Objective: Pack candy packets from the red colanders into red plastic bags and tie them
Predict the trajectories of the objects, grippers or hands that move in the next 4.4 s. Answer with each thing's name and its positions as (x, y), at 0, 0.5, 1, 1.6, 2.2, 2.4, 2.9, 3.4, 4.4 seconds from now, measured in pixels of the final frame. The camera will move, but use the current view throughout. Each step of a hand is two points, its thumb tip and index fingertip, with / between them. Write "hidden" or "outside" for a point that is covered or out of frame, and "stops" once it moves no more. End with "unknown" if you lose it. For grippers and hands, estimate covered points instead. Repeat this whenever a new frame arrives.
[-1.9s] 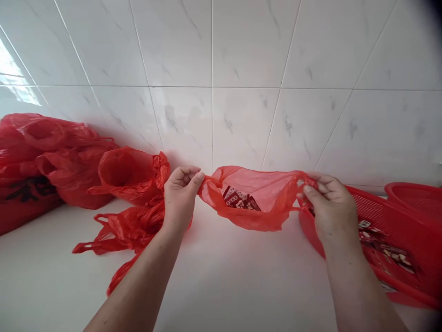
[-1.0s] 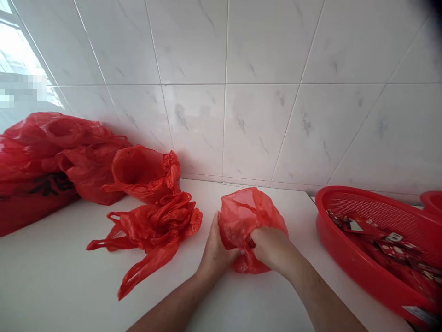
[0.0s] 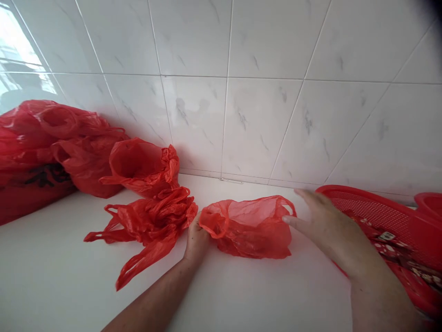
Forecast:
red plastic bag with candy packets: (250, 229) (250, 234) (253, 239) (261, 228) (247, 226) (242, 230) (241, 230) (250, 240) (250, 239)
left hand: (217, 220)/(219, 215) (222, 232)/(211, 204) (234, 234)/(230, 218) (211, 201)/(218, 198) (206, 203)/(208, 201) (210, 204)/(211, 208) (208, 207)/(212, 208) (232, 217)/(232, 219) (217, 211)/(213, 221)
right hand: (288, 213)/(296, 192) (270, 225)/(277, 223) (268, 220)/(276, 230) (324, 182)/(320, 168) (279, 244)/(264, 206) (256, 248)/(241, 217) (256, 218)/(256, 217) (258, 221)/(247, 200) (269, 200)/(267, 204)

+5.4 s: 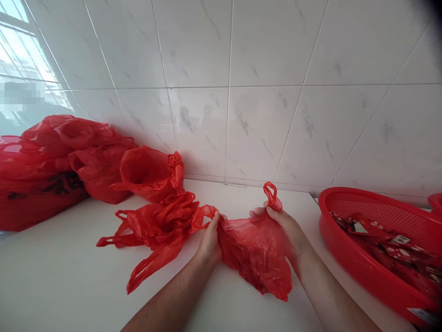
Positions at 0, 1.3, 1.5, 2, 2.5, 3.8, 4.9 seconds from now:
red plastic bag with candy packets: (256, 251) (254, 270) (254, 266) (254, 265) (254, 268) (249, 231) (256, 238)
left hand: (219, 212)/(224, 223) (251, 242)/(251, 233) (238, 222)/(248, 231) (235, 219)/(241, 221) (242, 227)/(247, 227) (242, 232)/(249, 219) (232, 232)/(231, 241)
right hand: (267, 208)/(266, 208) (240, 225)/(240, 228) (243, 220)/(241, 224) (247, 227)/(244, 234) (252, 226)/(246, 226) (250, 231)/(253, 208) (274, 212)/(273, 210)

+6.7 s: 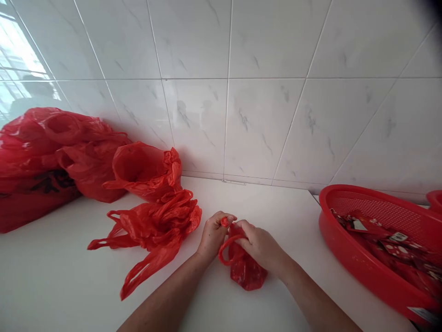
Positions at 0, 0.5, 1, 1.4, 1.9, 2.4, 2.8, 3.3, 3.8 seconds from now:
red plastic bag with candy packets: (246, 265) (251, 261) (242, 254) (241, 257) (241, 260) (245, 257) (244, 255) (252, 263) (256, 264)
left hand: (235, 216)/(237, 222) (263, 263)/(260, 231) (243, 231)/(242, 241) (241, 237)/(251, 234) (235, 237)/(238, 245) (236, 239)/(237, 243) (238, 240)/(243, 245) (250, 256)/(249, 257) (262, 265)/(253, 225)
right hand: (241, 239)/(236, 237) (244, 233)/(248, 236) (252, 226)/(247, 231) (245, 235)/(249, 233) (240, 241)/(243, 240) (251, 237)/(246, 232) (250, 233)/(247, 235) (257, 227)/(258, 221) (259, 216)/(257, 218)

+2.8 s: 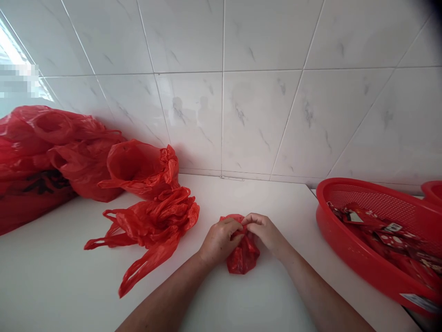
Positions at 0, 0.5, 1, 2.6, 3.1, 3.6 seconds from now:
red plastic bag with candy packets: (242, 250) (250, 257) (253, 258) hidden hidden hidden
left hand: (236, 235)/(241, 240) (248, 250)/(247, 252) (260, 258)/(250, 220) unknown
right hand: (248, 228)/(244, 230) (255, 222)/(256, 216) (256, 211)/(255, 213) (253, 220)/(252, 220) stops

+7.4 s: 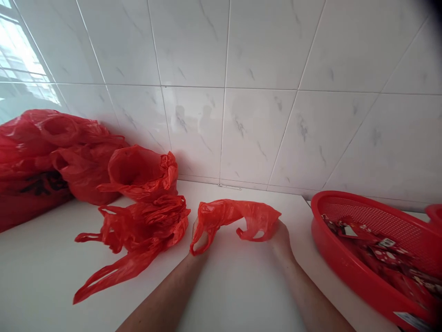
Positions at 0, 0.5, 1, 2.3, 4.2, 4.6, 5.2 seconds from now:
empty red plastic bag: (236, 215) (248, 226) (250, 227) (231, 218) (243, 243) stops
right hand: (261, 226)/(267, 228) (260, 215)/(249, 218) (241, 236)/(236, 227) (261, 222)/(268, 237) (254, 238)/(254, 244) (261, 255)/(272, 260) (264, 258)/(253, 238)

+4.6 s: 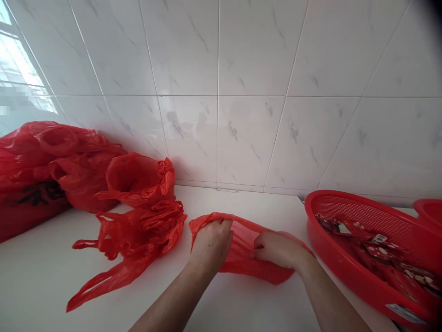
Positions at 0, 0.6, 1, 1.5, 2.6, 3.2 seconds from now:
empty red plastic bag: (245, 247) (243, 246) (247, 236) (253, 263) (255, 249) (247, 247)
left hand: (226, 231)/(228, 231) (218, 253)/(223, 221) (241, 250)/(246, 253) (276, 331)/outside (249, 252)/(253, 253) (238, 241)/(246, 242)
right hand: (258, 255)/(268, 260) (261, 259)/(250, 239) (249, 230)/(238, 224) (262, 231)/(252, 235) (262, 231)/(263, 236) (260, 246)/(258, 246)

